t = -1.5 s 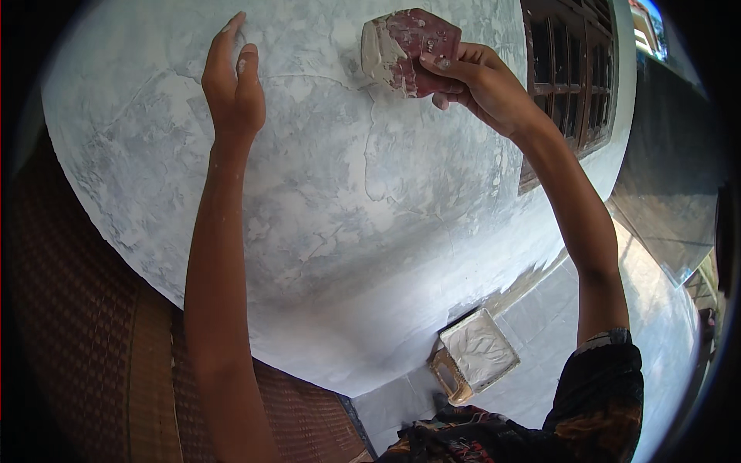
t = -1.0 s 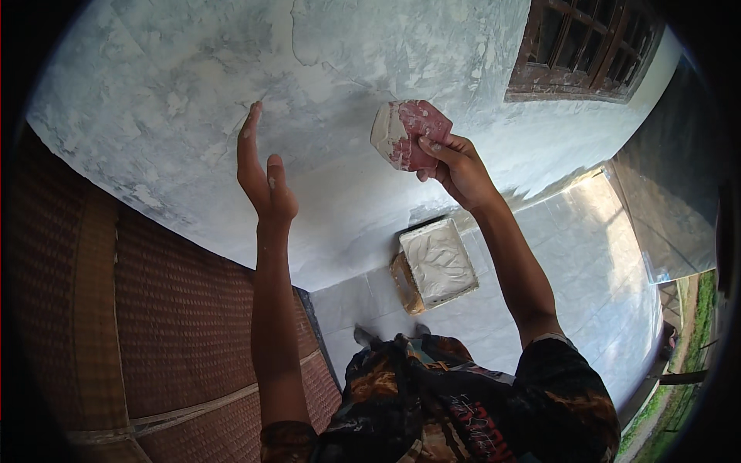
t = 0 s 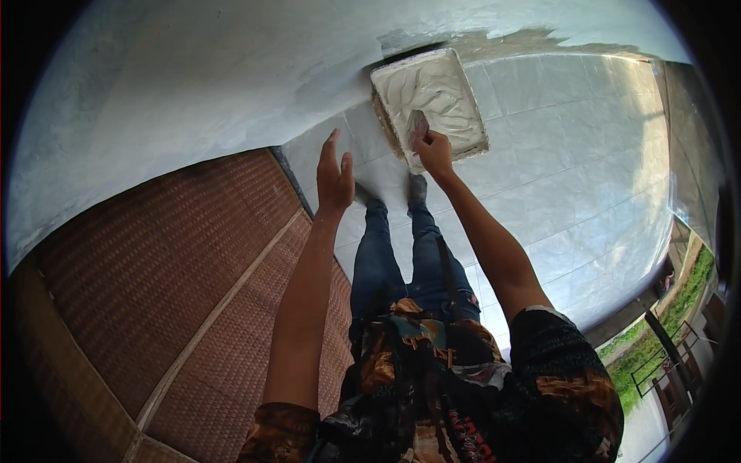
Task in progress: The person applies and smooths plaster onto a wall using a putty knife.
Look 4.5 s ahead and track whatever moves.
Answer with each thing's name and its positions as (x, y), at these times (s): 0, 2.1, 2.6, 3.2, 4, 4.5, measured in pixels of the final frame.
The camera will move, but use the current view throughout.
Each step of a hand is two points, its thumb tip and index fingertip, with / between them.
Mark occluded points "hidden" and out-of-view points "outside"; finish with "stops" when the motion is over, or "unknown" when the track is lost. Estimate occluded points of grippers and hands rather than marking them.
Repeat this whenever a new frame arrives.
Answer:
red plastic putty scraper: (417, 130) (415, 161) (398, 123) (400, 113) (397, 115) (410, 137)
left hand: (347, 154)/(336, 129) (358, 181)/(353, 162) (357, 188)/(352, 168) unknown
right hand: (416, 138)/(414, 140) (424, 167)/(421, 166) (407, 130)/(406, 130) (403, 122)/(405, 117) (404, 123)/(405, 115) (414, 137)/(409, 130)

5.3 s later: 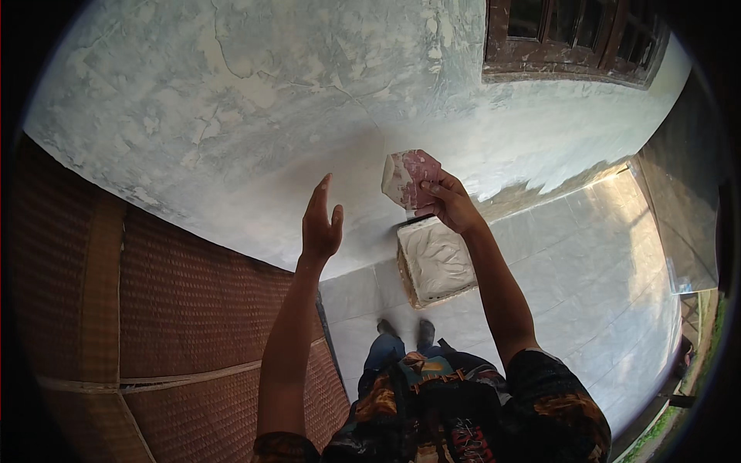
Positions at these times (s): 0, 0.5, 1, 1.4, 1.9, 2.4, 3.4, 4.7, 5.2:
red plastic putty scraper: (411, 179) (367, 17) hidden hidden hidden hidden hidden hidden hidden
left hand: (337, 207)/(328, 176) (233, 74)/(215, 33) unknown
right hand: (426, 182)/(413, 170) (382, 5)/outside unknown

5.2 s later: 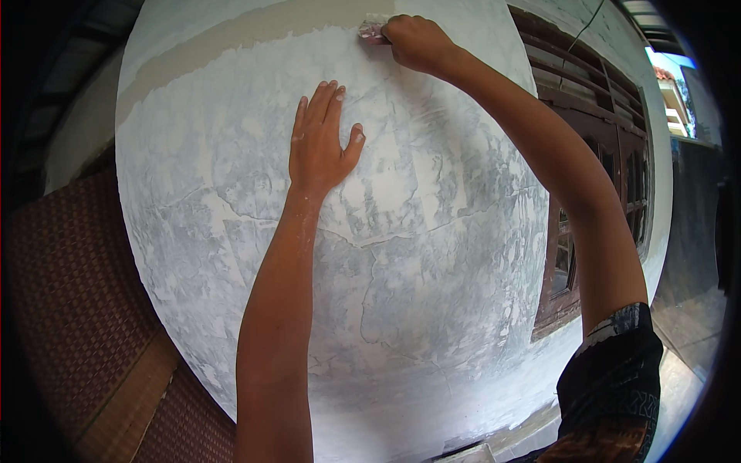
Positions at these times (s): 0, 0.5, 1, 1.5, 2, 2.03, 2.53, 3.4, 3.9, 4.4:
red plastic putty scraper: (373, 31) (369, 42) (369, 46) (380, 46) (375, 48) (372, 37) (355, 46) (361, 28) (352, 25) (345, 23)
right hand: (402, 35)/(393, 33) (397, 46)/(391, 45) (396, 49)/(388, 47) (408, 55)/(401, 51) (402, 57)/(393, 53) (401, 51)/(392, 46) (379, 52)/(373, 50) (379, 41)/(368, 36) (376, 36)/(370, 32) (367, 33)/(364, 33)

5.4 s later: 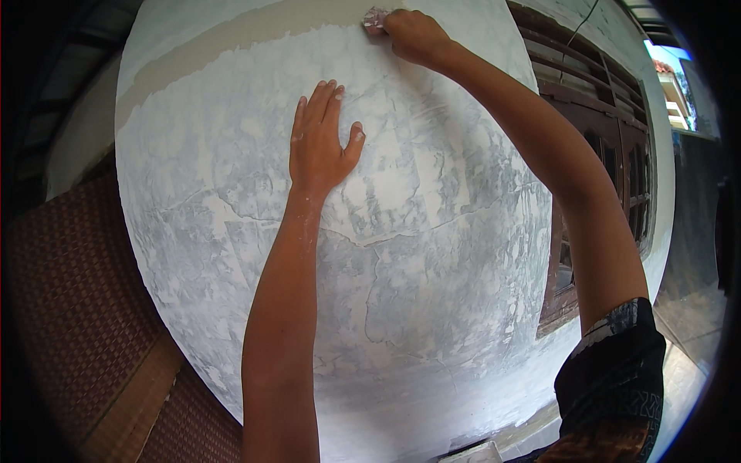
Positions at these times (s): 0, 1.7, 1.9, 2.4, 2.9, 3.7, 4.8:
red plastic putty scraper: (375, 21) (361, 4) (356, 24) (377, 26) (363, 36) (363, 7) (365, 41)
right hand: (398, 36)/(387, 32) (383, 25)/(376, 20) (384, 37)/(376, 34) (403, 42)/(394, 38) (386, 42)/(383, 42) (378, 18)/(372, 16) (394, 46)/(379, 40)

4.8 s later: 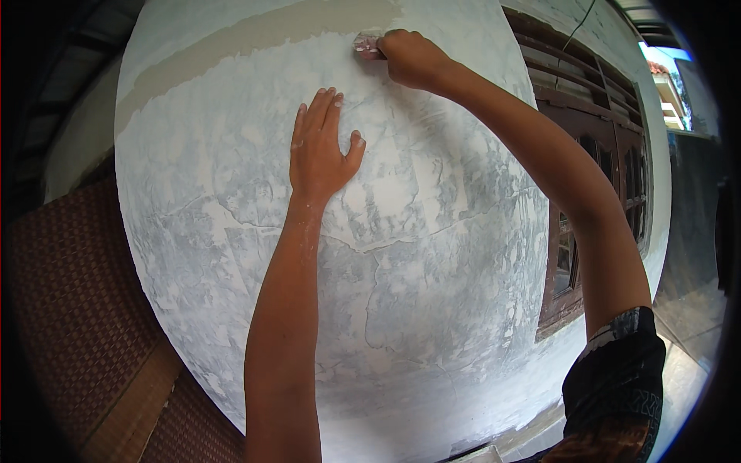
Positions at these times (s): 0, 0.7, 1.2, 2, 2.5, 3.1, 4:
red plastic putty scraper: (368, 46) (389, 3) (380, 1) (370, 4) (377, 10) (392, 7) (395, 0)
right hand: (397, 52)/(382, 45) (395, 12)/(397, 13) (386, 10)/(387, 12) (394, 16)/(389, 14) (402, 27)/(390, 22) (407, 17)/(402, 13) (412, 15)/(407, 13)

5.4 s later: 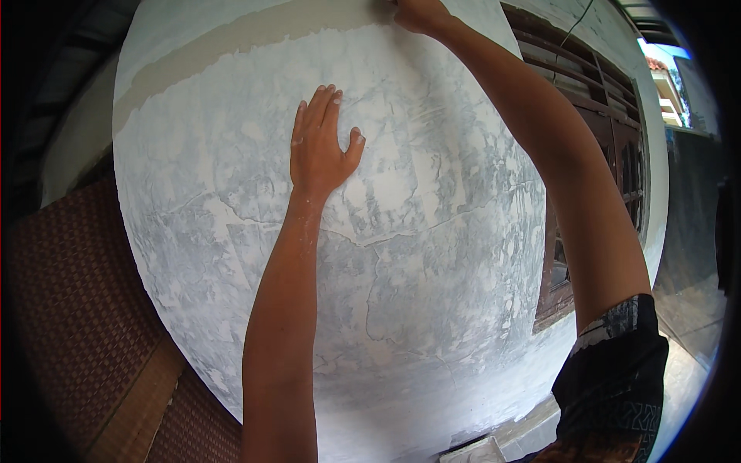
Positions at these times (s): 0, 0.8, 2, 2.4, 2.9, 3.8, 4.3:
red plastic putty scraper: hidden (490, 264) outside outside outside outside outside
right hand: (389, 13)/(392, 12) (498, 274)/(489, 284) outside outside outside outside outside

